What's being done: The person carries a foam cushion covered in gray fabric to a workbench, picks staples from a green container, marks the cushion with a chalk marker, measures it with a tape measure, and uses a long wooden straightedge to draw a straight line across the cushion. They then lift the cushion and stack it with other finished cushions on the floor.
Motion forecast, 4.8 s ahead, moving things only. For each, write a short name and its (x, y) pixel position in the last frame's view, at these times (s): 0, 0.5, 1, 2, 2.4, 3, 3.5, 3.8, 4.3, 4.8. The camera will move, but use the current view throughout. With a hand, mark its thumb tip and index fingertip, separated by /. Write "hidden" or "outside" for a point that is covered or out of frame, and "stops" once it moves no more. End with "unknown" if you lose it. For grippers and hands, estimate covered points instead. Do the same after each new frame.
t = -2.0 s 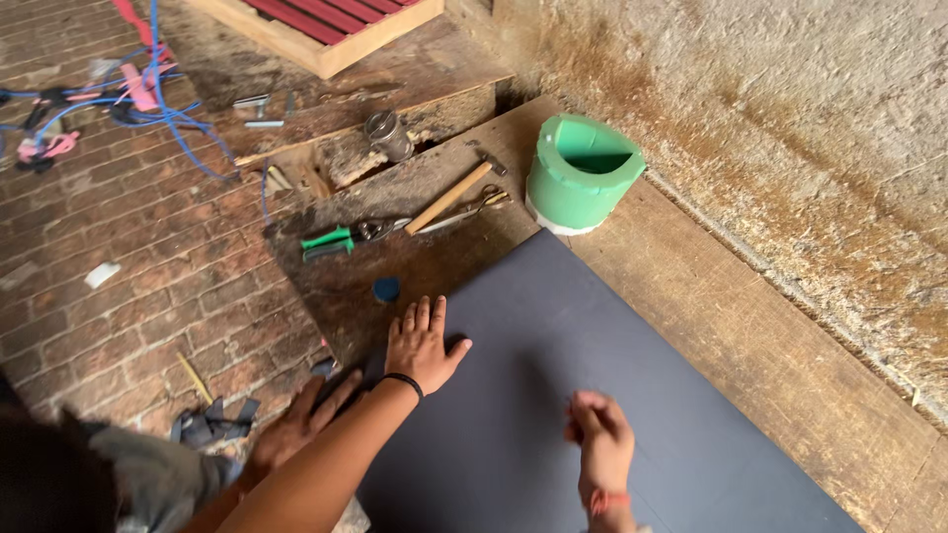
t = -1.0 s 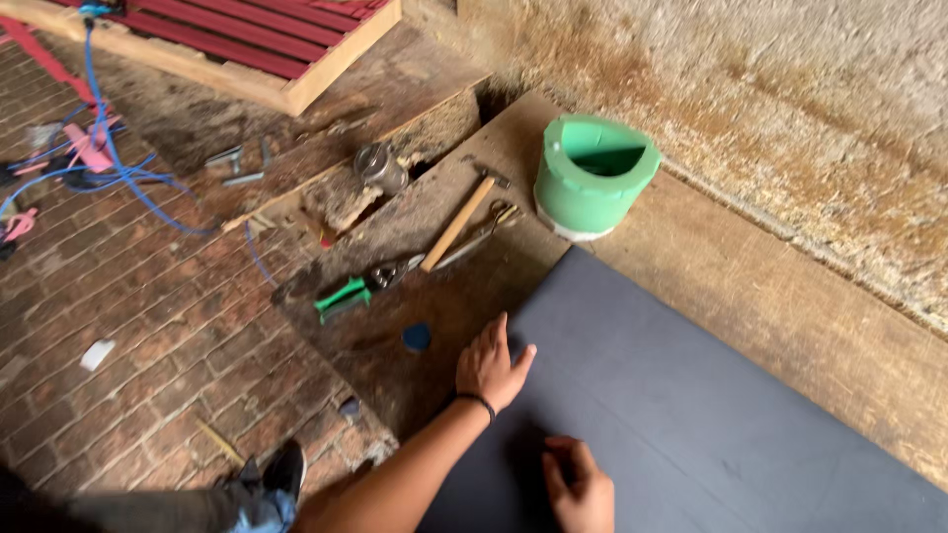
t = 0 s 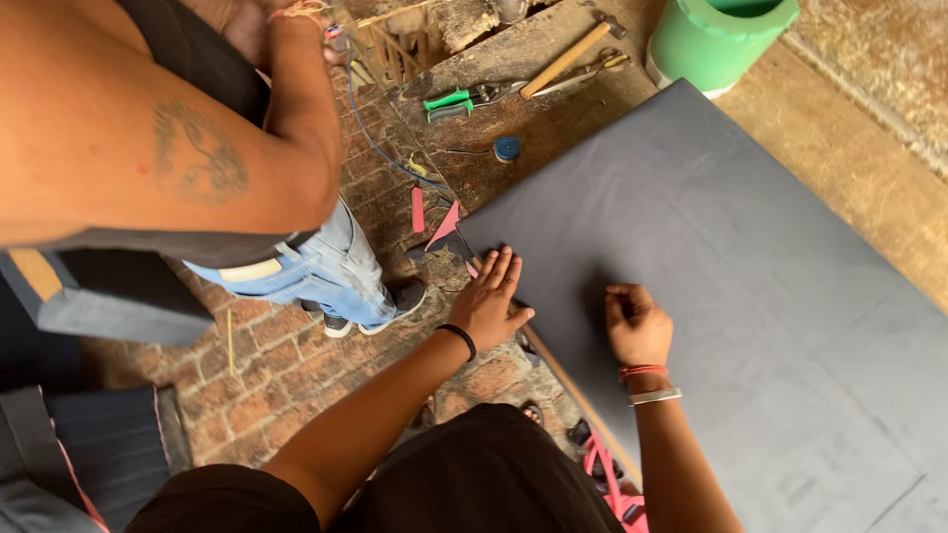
gray fabric-covered cushion: (755, 348) (755, 348) (755, 348) (700, 339) (630, 220) (238, 224) (151, 394) (234, 427) (302, 474) (244, 451)
left hand: (527, 311)/(515, 256) (497, 334)/(516, 283) (494, 350)/(514, 292) (567, 406)/(591, 417) (541, 397)/(579, 388) outside/(43, 467) outside outside outside outside
right hand: (612, 296)/(614, 289) (586, 361)/(591, 356) (640, 424)/(647, 414) (803, 236)/(850, 261) unknown

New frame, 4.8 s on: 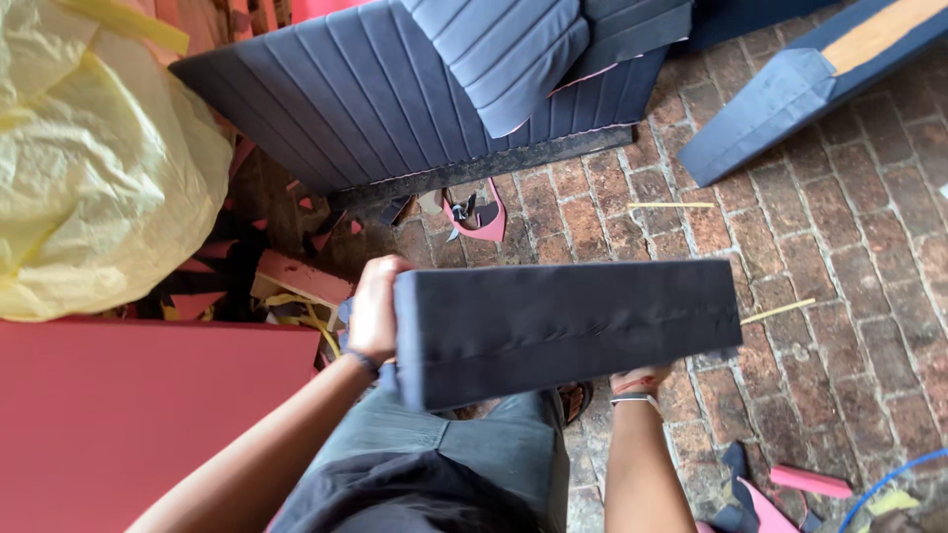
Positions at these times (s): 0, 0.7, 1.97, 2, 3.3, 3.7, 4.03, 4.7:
gray fabric-covered cushion: (555, 338) (640, 305) (657, 309) (659, 310) (666, 298) stops
left hand: (403, 279)/(412, 276) (497, 360)/(482, 308) (570, 379)/(569, 347) (571, 379)/(569, 351) outside outside outside (908, 339)/(884, 312)
right hand: (665, 321)/(655, 299) (876, 260)/(877, 254) (742, 513)/(744, 494) (742, 519)/(744, 499) outside outside outside outside

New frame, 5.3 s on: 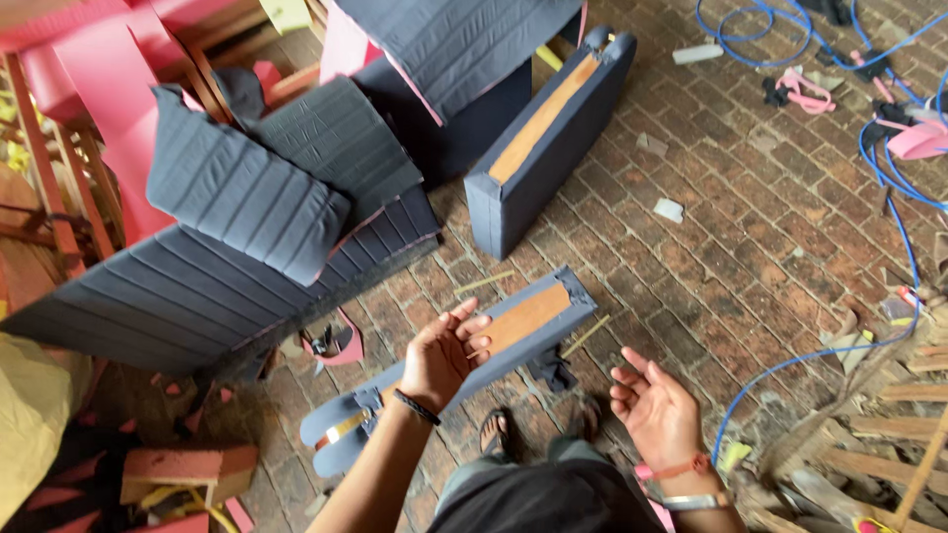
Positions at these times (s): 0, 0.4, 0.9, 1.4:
left hand: (443, 314)/(472, 302) (455, 321)/(474, 305) (428, 353)/(442, 335) (417, 303)/(435, 286)
right hand: (659, 367)/(628, 353) (677, 307)/(659, 312) (623, 270)/(613, 277) (601, 269)/(592, 274)

